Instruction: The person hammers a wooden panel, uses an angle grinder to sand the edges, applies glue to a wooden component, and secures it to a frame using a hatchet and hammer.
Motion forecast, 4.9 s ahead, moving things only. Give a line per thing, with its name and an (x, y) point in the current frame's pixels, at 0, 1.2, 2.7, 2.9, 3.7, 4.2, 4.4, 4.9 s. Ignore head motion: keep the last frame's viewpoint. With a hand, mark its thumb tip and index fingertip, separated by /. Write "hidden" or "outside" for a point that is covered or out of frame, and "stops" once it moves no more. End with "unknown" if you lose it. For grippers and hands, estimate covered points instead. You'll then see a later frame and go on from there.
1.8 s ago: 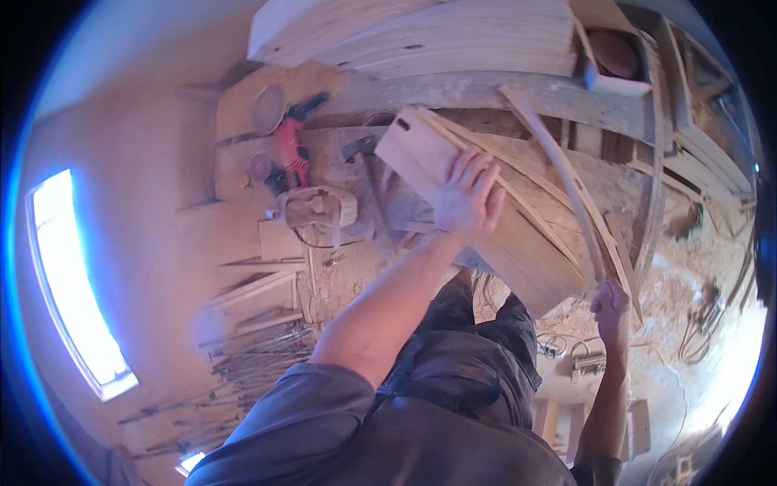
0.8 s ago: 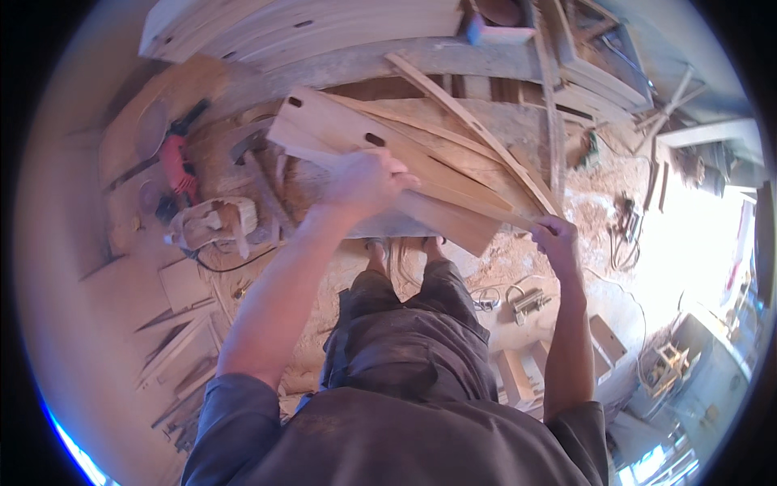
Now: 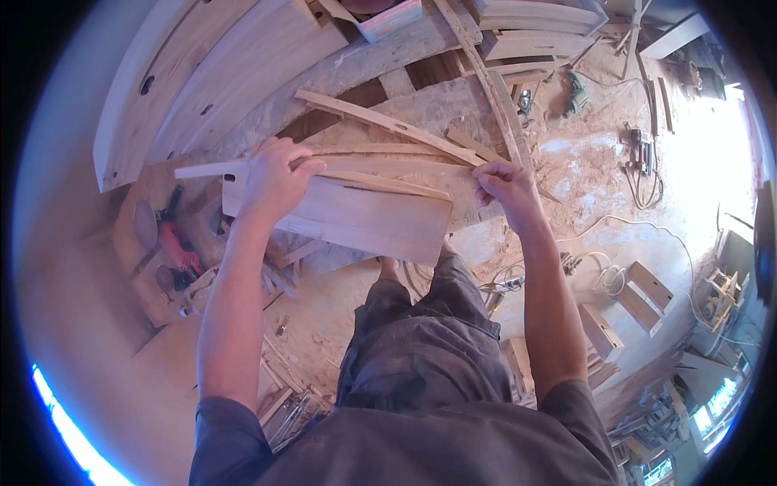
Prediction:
thin flat wooden strip: (358, 165) (338, 186) (300, 206) (305, 209) (445, 195) (507, 249) (479, 243) (395, 232)
thin wooden strip offcut: hidden hidden hidden hidden hidden (339, 138) (375, 136) (375, 136)
left hand: (318, 165)/(307, 162) (326, 189)/(324, 175) (353, 198)/(355, 189) (363, 203)/(365, 198) (433, 208)/(430, 208) (434, 166)/(434, 146) (475, 221)/(466, 218) (391, 247)/(391, 263)
right hand: (480, 178)/(474, 174) (466, 205)/(464, 205) (387, 176)/(391, 174) (398, 179)/(405, 179) (450, 195)/(453, 202) (508, 209)/(504, 200) (500, 208)/(499, 197) (535, 182)/(536, 175)

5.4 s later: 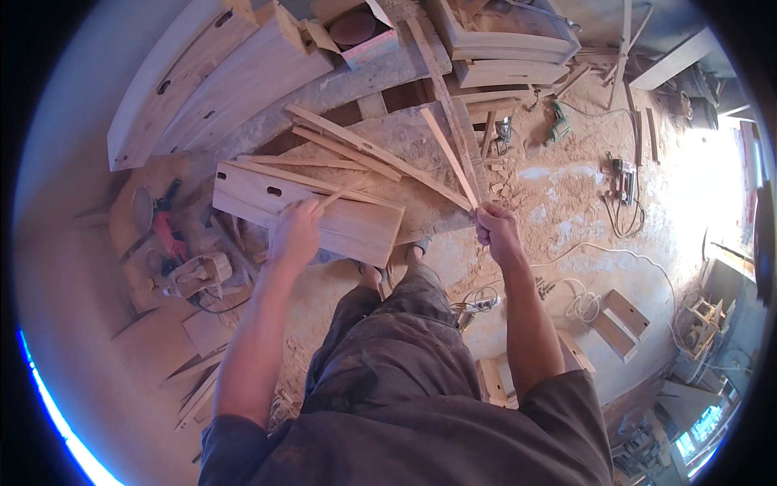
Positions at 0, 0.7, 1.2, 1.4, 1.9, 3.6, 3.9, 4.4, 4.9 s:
thin flat wooden strip: (322, 204) (371, 182) (347, 207) (337, 212) (311, 277) (249, 255) (350, 225) (359, 230) (359, 230)
short wooden slat: (450, 159) (431, 170) (419, 154) (432, 156) stops
dark angle grinder with orange disc: (169, 266) (169, 266) (169, 266) (169, 266) (169, 266) (289, 339) (400, 359) (364, 357) (365, 358)
left hand: (316, 208)/(314, 214) (360, 183)/(360, 187) (339, 219)/(337, 230) (327, 229)/(324, 237) (287, 293)/(285, 288) (238, 267)/(242, 254) (344, 224)/(346, 212) (385, 357)/(401, 352) (397, 350)/(414, 349)
right hand: (479, 208)/(472, 213) (453, 223)/(435, 221) (455, 202)/(452, 194) (466, 198)/(477, 179) (358, 269)/(363, 276) (311, 369)/(318, 328) (396, 384)/(402, 354) (369, 377)/(372, 341) (371, 366)/(387, 331)

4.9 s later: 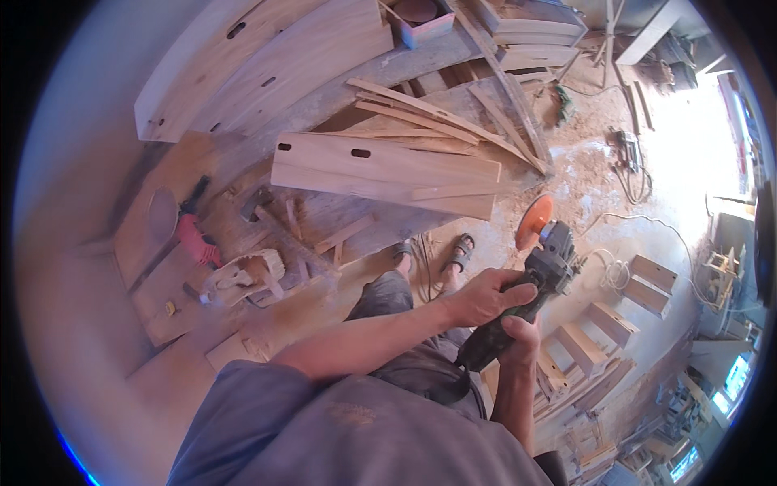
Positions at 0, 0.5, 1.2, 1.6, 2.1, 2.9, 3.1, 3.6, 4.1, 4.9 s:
thin flat wooden strip: (450, 192) (450, 192) (448, 208) (431, 214) (427, 217) (429, 216) (434, 214) (434, 215) (438, 213) (442, 212)
dark angle grinder with orange disc: (522, 295) (545, 291) (520, 286) (471, 274) (466, 270) (473, 266) (484, 263) (482, 265) (492, 257) (501, 251)
left hand: (534, 290)/(537, 295) (529, 275)/(522, 277) (421, 223)/(413, 234) (404, 221)/(394, 239) (399, 223)/(392, 240) (400, 223)/(393, 238) (400, 222)/(393, 237) (405, 222)/(400, 238) (406, 222)/(403, 237) (404, 228)/(397, 239)
right hand: (510, 317)/(508, 282) (527, 311)/(525, 289) (493, 313)/(500, 302) (454, 307)/(465, 285) (453, 305)/(462, 284) (459, 303)/(468, 282) (467, 292)/(476, 277) (471, 288)/(480, 277) (482, 280)/(492, 271) (490, 274)/(499, 269)

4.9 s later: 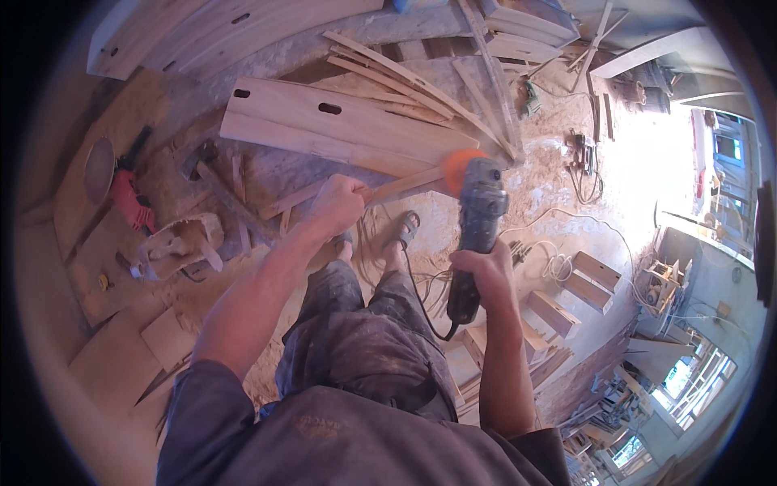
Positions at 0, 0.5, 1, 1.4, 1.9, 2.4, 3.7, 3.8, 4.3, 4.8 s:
thin flat wooden strip: (407, 183) (391, 188) (410, 181) (408, 147) (415, 159) (410, 157) (396, 172) (404, 168) (410, 165) (395, 172)
dark angle grinder with orange disc: (477, 231) (436, 250) (485, 231) (521, 258) (513, 277) (490, 267) (440, 231) (455, 226) (463, 223) (441, 231)
left hand: (363, 196)/(354, 209) (365, 190)/(358, 210) (367, 193)/(363, 210) (422, 191)/(434, 206) (399, 124)/(400, 115) (376, 173)/(371, 185) (371, 187)/(371, 183) stops
right hand: (457, 254)/(465, 250) (418, 279)/(428, 261) (466, 251)/(473, 246) (503, 271)/(504, 265) (492, 294)/(497, 284) (468, 291)/(478, 271) (425, 259)/(432, 242) (432, 252)/(439, 238) (440, 250)/(445, 236) (426, 259)/(433, 242)

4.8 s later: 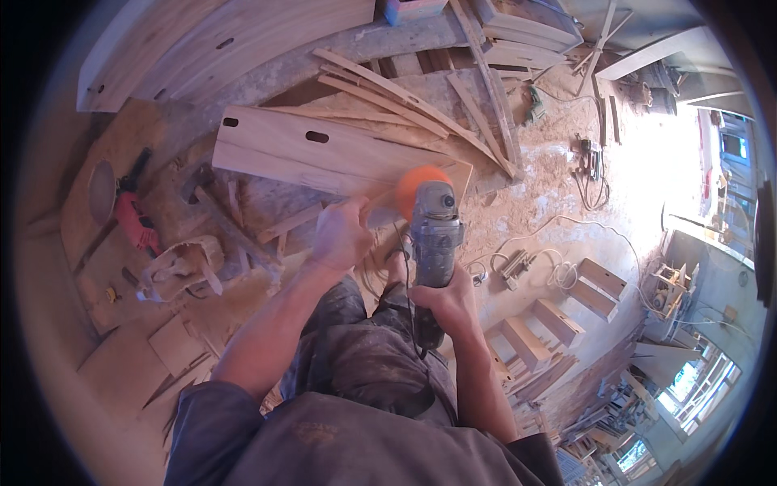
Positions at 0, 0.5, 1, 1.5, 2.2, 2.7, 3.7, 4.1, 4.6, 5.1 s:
thin flat wooden strip: (388, 197) (399, 189) (402, 188) (400, 188) (399, 187) (406, 184) (383, 195) (387, 194) (407, 182) (399, 186)
dark angle grinder with orange disc: (433, 258) (453, 251) (471, 240) (468, 240) (466, 242) (480, 234) (436, 245) (442, 243) (489, 233) (461, 241)
right hand: (417, 287)/(426, 268) (431, 278)/(442, 262) (449, 266)/(458, 253) (445, 269)/(454, 255) (443, 269)/(454, 254) (458, 258)/(466, 246) (418, 276)/(427, 257) (422, 273)/(433, 255) (464, 254)/(473, 244) (444, 264)/(453, 255)

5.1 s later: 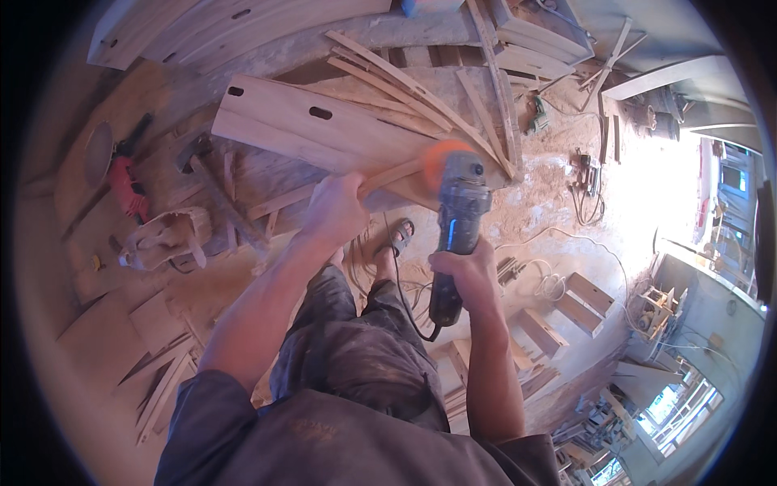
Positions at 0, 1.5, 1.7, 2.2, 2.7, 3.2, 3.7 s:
thin flat wooden strip: (398, 173) (404, 176) (411, 169) (379, 186) (406, 177) (398, 180) (396, 180)
dark angle grinder with orange disc: (456, 233) (488, 289) (469, 274) (424, 241) (481, 226) (470, 227) (461, 230)
left hand: (357, 197)/(361, 186) (370, 192)/(373, 199) (370, 190)/(372, 202) (364, 193)/(365, 207) (367, 192)/(372, 202) stops
right hand: (437, 255)/(447, 248) (463, 307)/(472, 288) (445, 298)/(457, 280) (405, 271)/(418, 251) (457, 247)/(467, 238) (447, 251)/(457, 239) (440, 255)/(449, 245)

